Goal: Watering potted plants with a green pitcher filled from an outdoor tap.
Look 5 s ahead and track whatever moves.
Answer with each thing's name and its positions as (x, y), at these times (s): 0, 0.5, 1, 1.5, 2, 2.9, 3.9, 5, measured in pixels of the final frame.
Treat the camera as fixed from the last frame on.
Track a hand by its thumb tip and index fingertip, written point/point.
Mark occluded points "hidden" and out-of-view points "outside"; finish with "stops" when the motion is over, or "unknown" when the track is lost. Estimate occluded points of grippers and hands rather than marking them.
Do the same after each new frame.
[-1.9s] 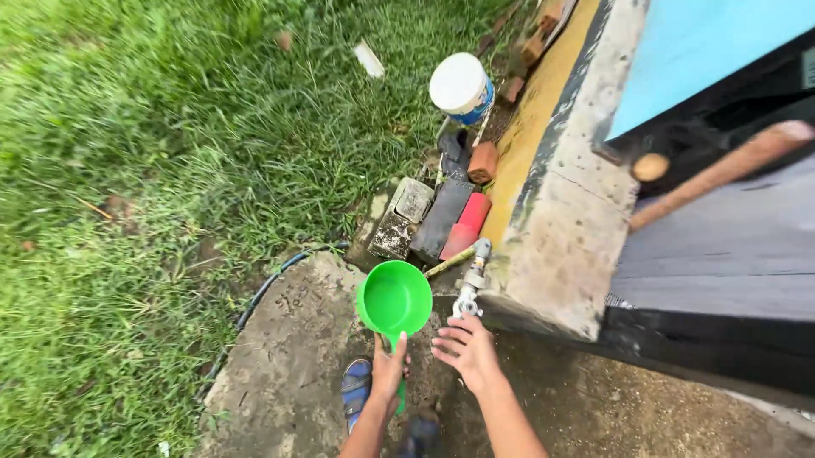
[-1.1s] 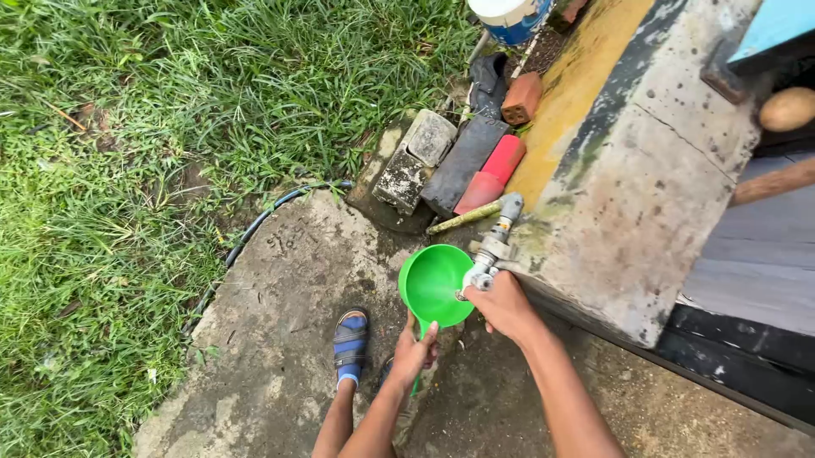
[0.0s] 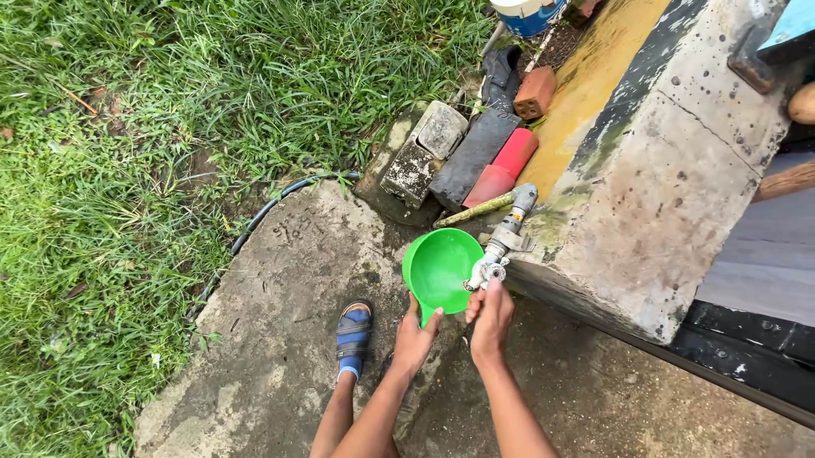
green plastic water dipper: (443, 274) (442, 267) (441, 269) (445, 270) (447, 273) (447, 281) (426, 327) outside
left hand: (441, 310)/(413, 288) (441, 304)/(418, 284) (440, 308)/(415, 289) (443, 310)/(421, 290) (445, 312)/(425, 293) (445, 323)/(416, 300) (421, 379)/(404, 356) outside
right hand: (496, 283)/(479, 297) (488, 289)/(506, 273) (484, 296)/(506, 273) (472, 280)/(488, 249) (488, 280)/(489, 248) (472, 293)/(509, 276) (427, 368)/(424, 358) outside

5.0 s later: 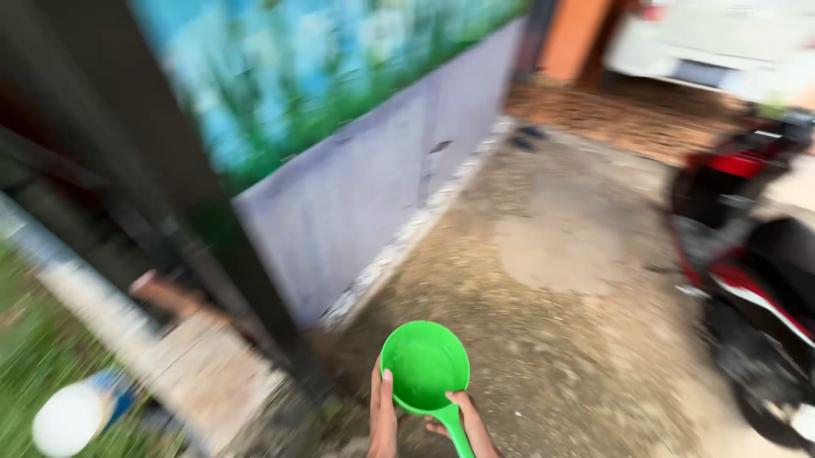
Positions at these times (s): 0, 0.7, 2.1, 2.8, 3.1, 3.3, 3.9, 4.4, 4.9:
green plastic water dipper: (425, 370) (714, 397) outside outside outside outside outside outside outside
left hand: (386, 372)/(382, 355) (688, 376)/(671, 357) outside outside outside outside outside outside outside
right hand: (455, 389)/(438, 388) (713, 455)/(707, 457) outside outside outside outside outside outside outside

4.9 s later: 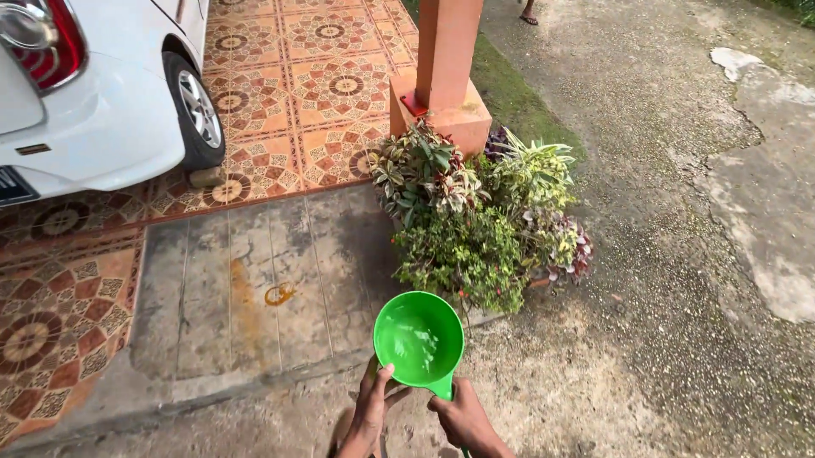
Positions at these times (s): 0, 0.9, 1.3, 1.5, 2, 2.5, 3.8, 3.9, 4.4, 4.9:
green plastic water dipper: (419, 341) (432, 172) (447, 150) (455, 150) (456, 148) (457, 145) (445, 114) (442, 113) (442, 115) (447, 120)
left hand: (387, 362)/(388, 344) (408, 173)/(408, 177) (426, 161)/(426, 166) (430, 175)/(428, 179) (430, 188)/(434, 191) (450, 164)/(463, 176) (447, 132)/(458, 141) (445, 131)/(455, 140) (445, 134)/(456, 143) (450, 139)/(462, 148)
right hand: (431, 400)/(434, 397) (426, 204)/(428, 208) (435, 172)/(441, 178) (445, 172)/(450, 178) (450, 170)/(453, 173) (455, 168)/(455, 172) (444, 136)/(444, 141) (441, 135)/(442, 140) (442, 137)/(445, 143) (448, 143)/(451, 150)

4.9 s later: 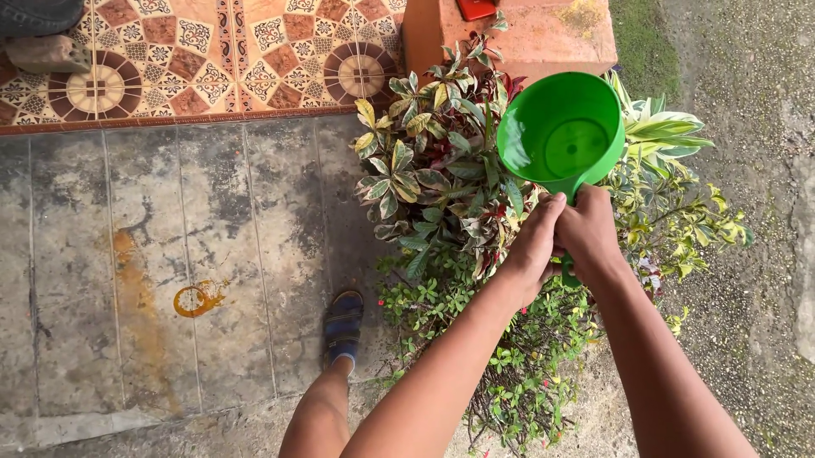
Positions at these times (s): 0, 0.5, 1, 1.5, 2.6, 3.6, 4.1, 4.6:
green plastic water dipper: (562, 131) (561, 181) (561, 198) (561, 185) (566, 174) (567, 169) stops
left hand: (559, 198)/(572, 210) (555, 237)/(567, 249) (551, 253)/(564, 261) (548, 243)/(564, 252) (550, 236)/(569, 248) (548, 228)/(572, 247) (548, 227)/(568, 241) (550, 226)/(566, 241)
right hand: (546, 196)/(546, 209) (543, 234)/(544, 248) (545, 251)/(546, 261) (542, 240)/(546, 252) (553, 236)/(554, 243) (552, 225)/(557, 231) stops

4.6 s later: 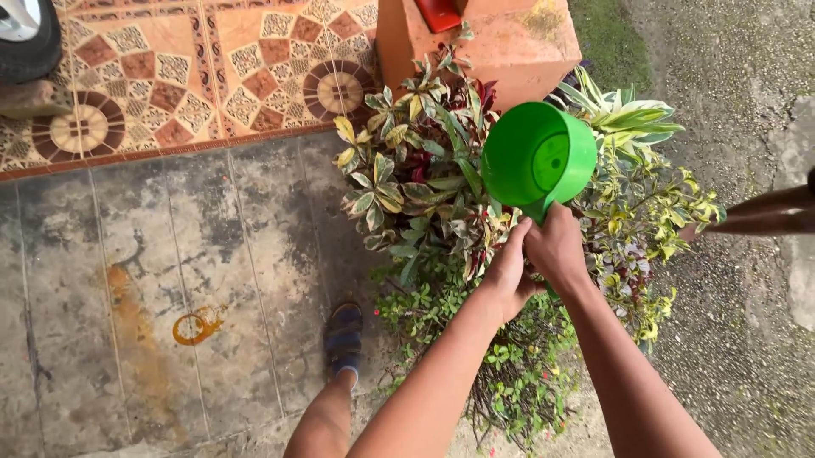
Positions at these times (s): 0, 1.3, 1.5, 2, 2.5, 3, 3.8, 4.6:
green plastic water dipper: (539, 156) (542, 147) (543, 145) (540, 149) (543, 148) (544, 142) (544, 129) (683, 353)
left hand: (526, 218)/(544, 230) (528, 215)/(550, 225) (528, 214)/(551, 226) (526, 215)/(553, 224) (525, 216)/(554, 226) (525, 212)/(554, 223) (518, 210)/(562, 211) (613, 400)/(588, 414)
right hand: (530, 217)/(535, 222) (532, 213)/(537, 217) (533, 212)/(538, 217) (529, 214)/(539, 213) (532, 216)/(541, 215) (532, 210)/(540, 209) (531, 213)/(547, 207) (605, 398)/(604, 421)

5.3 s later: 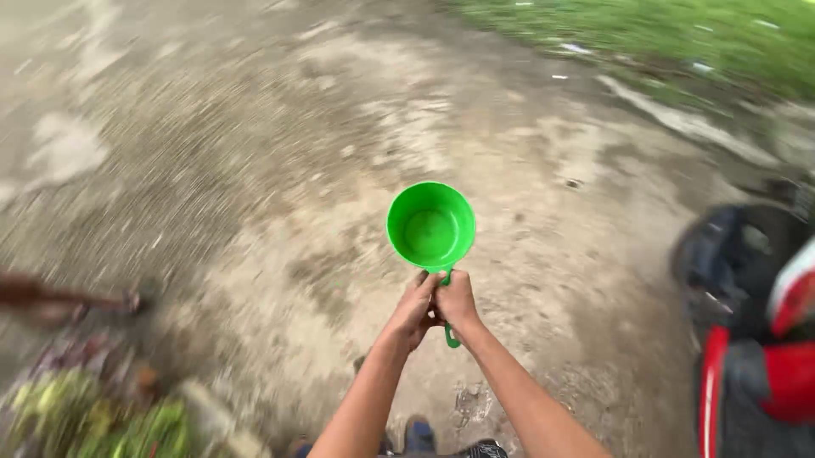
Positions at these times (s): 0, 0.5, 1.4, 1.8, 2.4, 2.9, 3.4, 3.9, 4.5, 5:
green plastic water dipper: (432, 229) (593, 154) (779, 54) outside outside outside outside outside outside outside
left hand: (440, 274)/(443, 271) (583, 183)/(581, 195) (757, 69)/(747, 86) outside outside outside outside outside outside outside
right hand: (431, 280)/(430, 290) (567, 197)/(566, 204) (737, 82)/(737, 79) (804, 63)/(803, 63) outside outside outside outside outside outside

